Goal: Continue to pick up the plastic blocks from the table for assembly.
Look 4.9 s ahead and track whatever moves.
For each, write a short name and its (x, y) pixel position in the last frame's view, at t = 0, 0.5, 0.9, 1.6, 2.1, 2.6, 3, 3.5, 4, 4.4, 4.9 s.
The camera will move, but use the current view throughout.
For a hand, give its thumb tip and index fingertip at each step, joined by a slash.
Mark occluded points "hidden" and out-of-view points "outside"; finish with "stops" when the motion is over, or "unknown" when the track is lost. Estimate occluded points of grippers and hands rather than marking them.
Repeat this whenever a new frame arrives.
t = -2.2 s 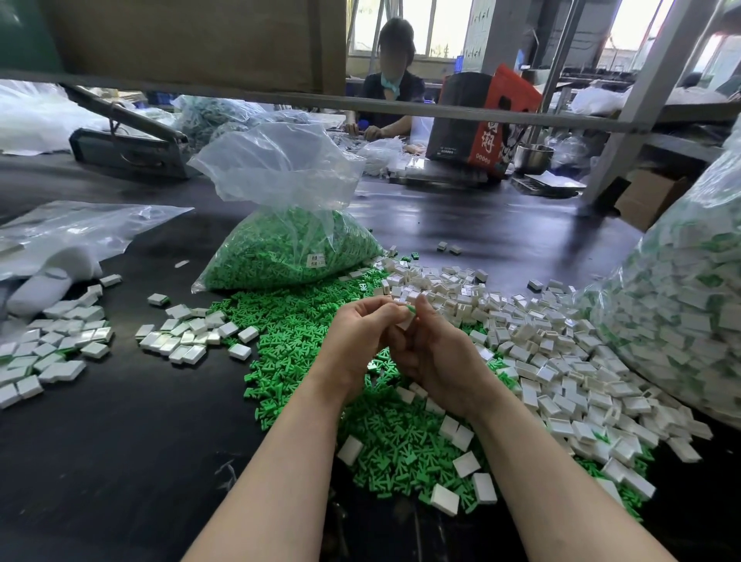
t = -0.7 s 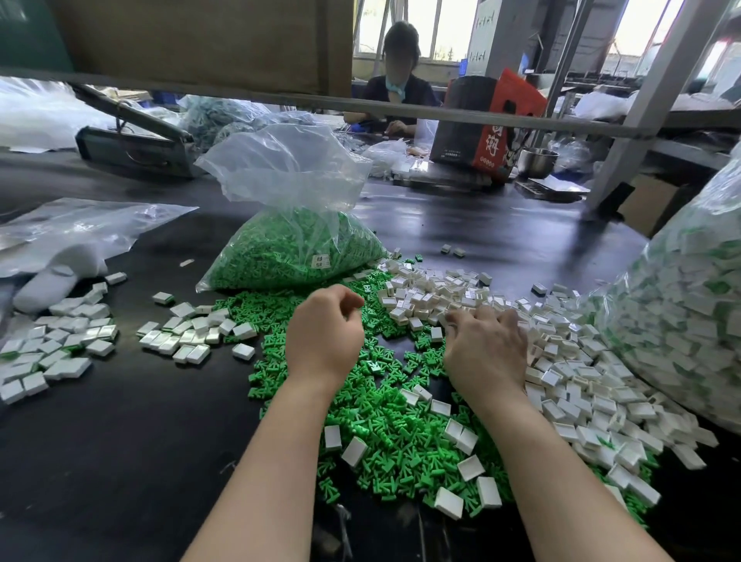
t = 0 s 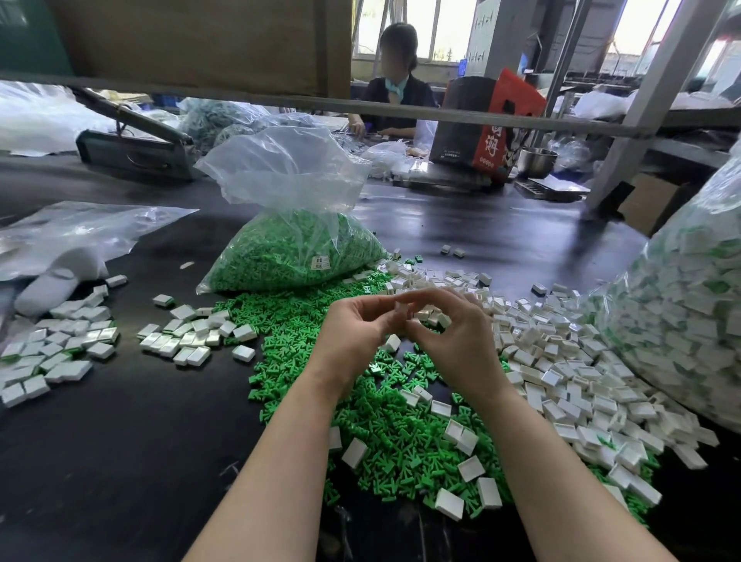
small white plastic block: (404, 307) (391, 298) (393, 301) (387, 296) (395, 297) (400, 297) (400, 311) (397, 326) (401, 314) (406, 310) (411, 310)
small green plastic clip: hidden hidden hidden hidden (412, 296) (407, 297) (404, 308) (400, 324) (404, 313) (410, 309) (414, 310)
left hand: (411, 310)/(416, 303) (402, 310)/(392, 291) (403, 314)/(391, 299) (385, 301)/(384, 293) (393, 302)/(392, 294) (405, 306)/(403, 302) (399, 314)/(399, 310) (393, 332)/(397, 328) (396, 322)/(399, 317) (405, 318)/(411, 310) (409, 319)/(417, 306)
right hand: (395, 318)/(399, 291) (371, 364)/(372, 353) (375, 362)/(366, 348) (394, 332)/(397, 329) (416, 296)/(418, 291) (411, 297)/(414, 296) (409, 308)/(405, 313) (402, 328)/(402, 333) (405, 319)/(401, 320) (420, 294)/(409, 322) (417, 293)/(399, 330)

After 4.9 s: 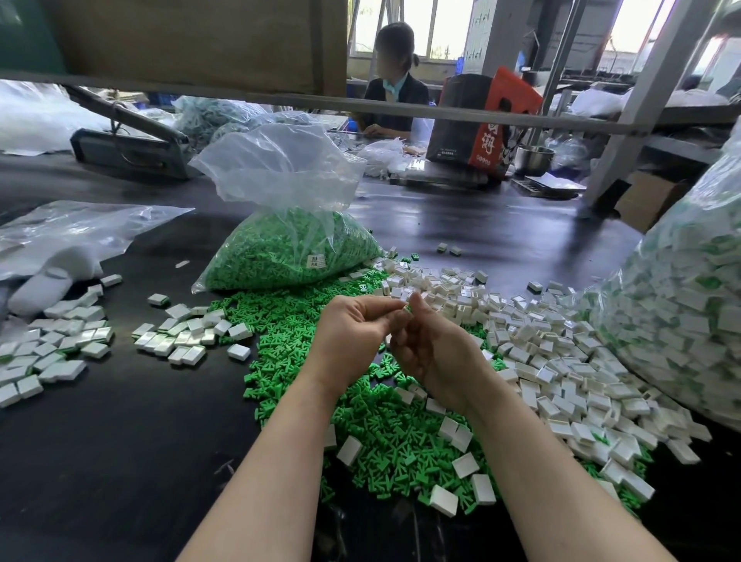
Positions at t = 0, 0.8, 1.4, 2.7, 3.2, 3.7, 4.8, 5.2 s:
small white plastic block: (405, 308) hidden hidden hidden hidden (234, 337) stops
small white plastic block: (390, 339) (390, 339) (390, 339) (390, 339) (396, 343) (390, 315) (374, 292) (383, 296)
left hand: (404, 317)/(412, 304) (402, 311)/(403, 319) (406, 314)/(404, 323) (235, 316)/(235, 309) (283, 297)/(283, 286) (385, 309)/(392, 309) (377, 299)/(376, 290) (382, 301)/(379, 297)
right hand: (412, 291)/(393, 328) (399, 298)/(371, 326) (398, 306)/(372, 318) (428, 300)/(425, 318) (382, 340)/(376, 332) (390, 317)/(403, 315) (383, 344)/(385, 343) (410, 307)/(408, 296)

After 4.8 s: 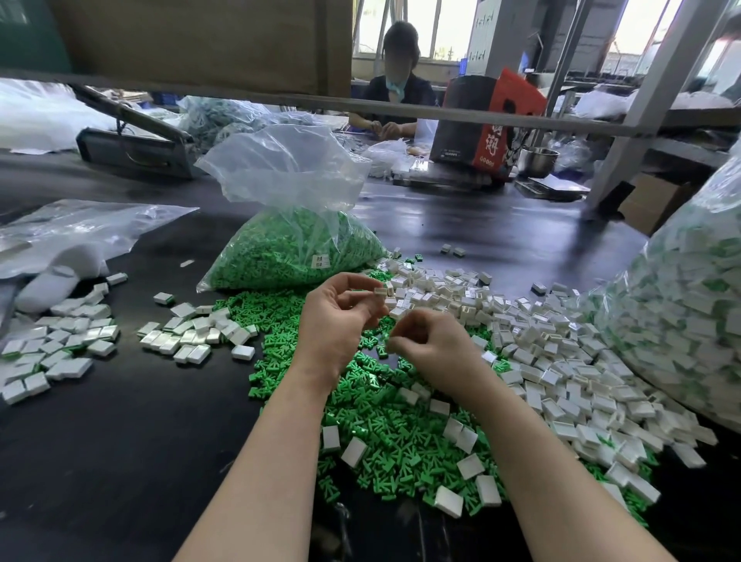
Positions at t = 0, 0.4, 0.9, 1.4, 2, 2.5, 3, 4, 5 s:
small white plastic block: (380, 292) (389, 296) (398, 302) (400, 308) (401, 316) (401, 324) (400, 305) (400, 305) (402, 326)
small green plastic clip: hidden (411, 300) (405, 301) (403, 306) (405, 315) (404, 324) hidden hidden (405, 325)
left hand: (382, 299)/(381, 290) (387, 301)/(384, 297) (399, 307)/(398, 301) (393, 312)/(396, 307) (392, 324)/(398, 319) (389, 331)/(398, 330) (390, 316)/(397, 308) (393, 312)/(396, 306) (388, 332)/(398, 329)
right hand: (388, 344)/(390, 343) (415, 307)/(413, 296) (408, 306)/(411, 297) (405, 309)/(401, 313) (400, 323)/(401, 327) (399, 334)/(402, 339) (403, 309)/(402, 322) (401, 316)/(406, 310) (398, 339)/(406, 343)

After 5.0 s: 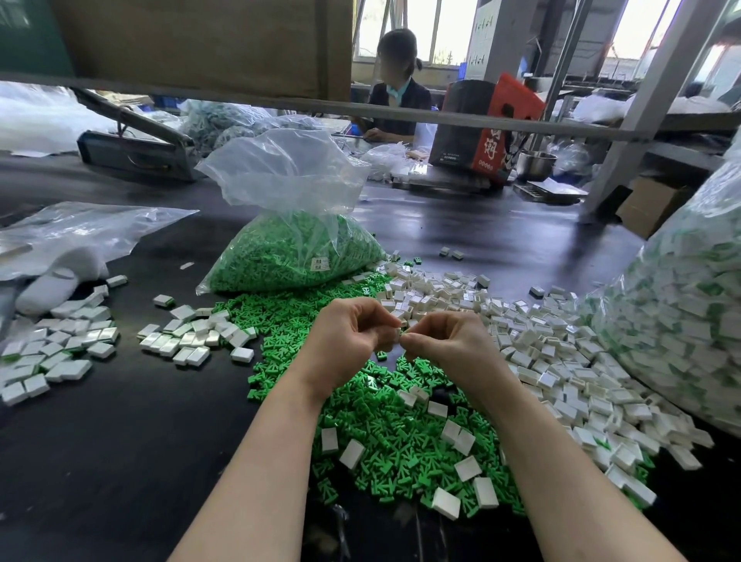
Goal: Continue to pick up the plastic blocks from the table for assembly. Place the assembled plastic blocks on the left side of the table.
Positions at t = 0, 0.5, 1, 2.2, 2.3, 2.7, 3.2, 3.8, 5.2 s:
small white plastic block: (401, 329) (397, 336) (401, 321) hidden hidden hidden hidden (403, 311) hidden
small green plastic clip: (404, 328) (405, 323) (405, 319) hidden hidden hidden hidden (407, 309) hidden
left hand: (387, 334)/(397, 332) (389, 337)/(400, 335) (393, 325)/(407, 317) (405, 320)/(407, 322) (407, 320)/(407, 324) (408, 318)/(408, 321) (412, 320)/(416, 318) (399, 314)/(403, 312) (309, 307)/(311, 303)
right hand: (397, 342)/(405, 346) (393, 345)/(398, 349) (394, 330)/(401, 330) (404, 307)/(372, 320) (405, 308)/(372, 319) (403, 310)/(377, 321) (407, 313)/(386, 324) (413, 297)/(379, 330) (411, 335)/(393, 319)

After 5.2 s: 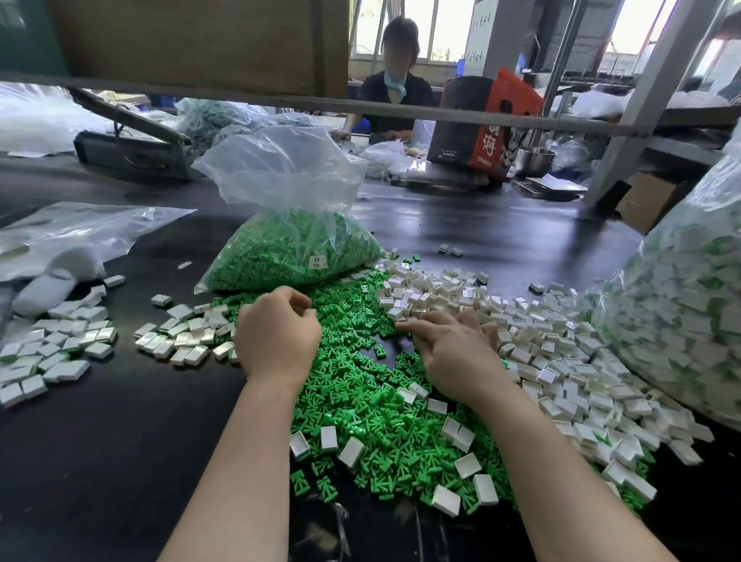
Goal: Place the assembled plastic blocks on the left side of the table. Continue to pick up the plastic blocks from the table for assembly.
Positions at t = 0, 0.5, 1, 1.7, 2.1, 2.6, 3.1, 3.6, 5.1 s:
small white plastic block: hidden hidden (399, 300) (384, 286) (385, 288) (388, 288) (394, 291) (396, 299) (403, 310)
left hand: (307, 305)/(309, 301) (385, 324)/(390, 319) (408, 306)/(404, 302) (383, 293)/(383, 281) (379, 291)/(378, 282) (384, 294)/(382, 285) (394, 301)/(392, 292) (395, 300)/(393, 295) (397, 316)/(398, 308)
right hand: (410, 332)/(392, 317) (418, 330)/(418, 324) (399, 325)/(401, 314) (375, 371)/(373, 366) (395, 356)/(397, 357) (413, 301)/(411, 289) (408, 296)/(410, 285) (404, 304)/(404, 299) (404, 320)/(405, 319)

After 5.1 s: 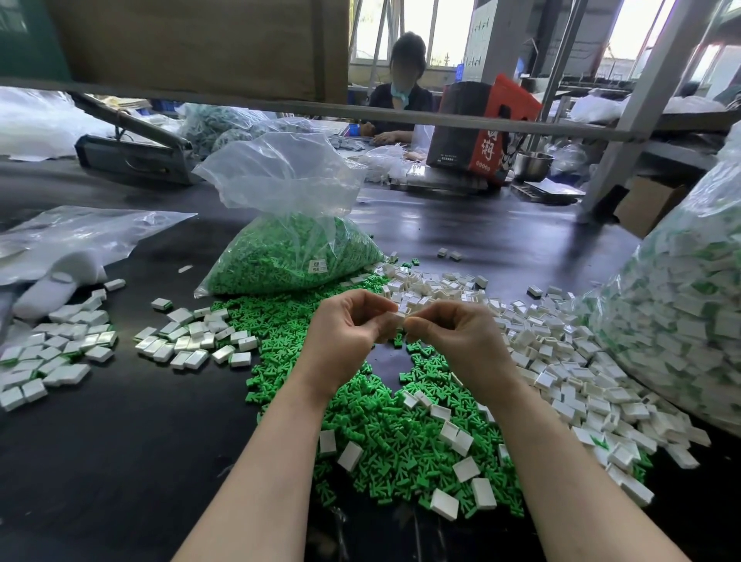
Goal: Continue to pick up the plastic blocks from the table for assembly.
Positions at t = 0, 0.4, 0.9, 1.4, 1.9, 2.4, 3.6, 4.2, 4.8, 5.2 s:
small white plastic block: (402, 314) (402, 314) (411, 317) (410, 316) (410, 313) hidden hidden hidden hidden (251, 332)
left hand: (396, 320)/(397, 312) (402, 325)/(404, 320) (409, 320)/(412, 312) (408, 321)/(414, 311) (408, 317)/(411, 315) (409, 313)/(405, 322) (414, 317)/(407, 326) (334, 299)/(330, 308) (244, 328)/(245, 316) (346, 315)/(351, 314)
right hand: (403, 324)/(403, 323) (415, 303)/(407, 328) (416, 292)/(396, 337) (416, 298)/(395, 326) (417, 296)/(389, 331) (401, 303)/(370, 317) (402, 311)/(379, 322) (413, 301)/(403, 327) (427, 331)/(422, 328) (424, 337)/(432, 331)

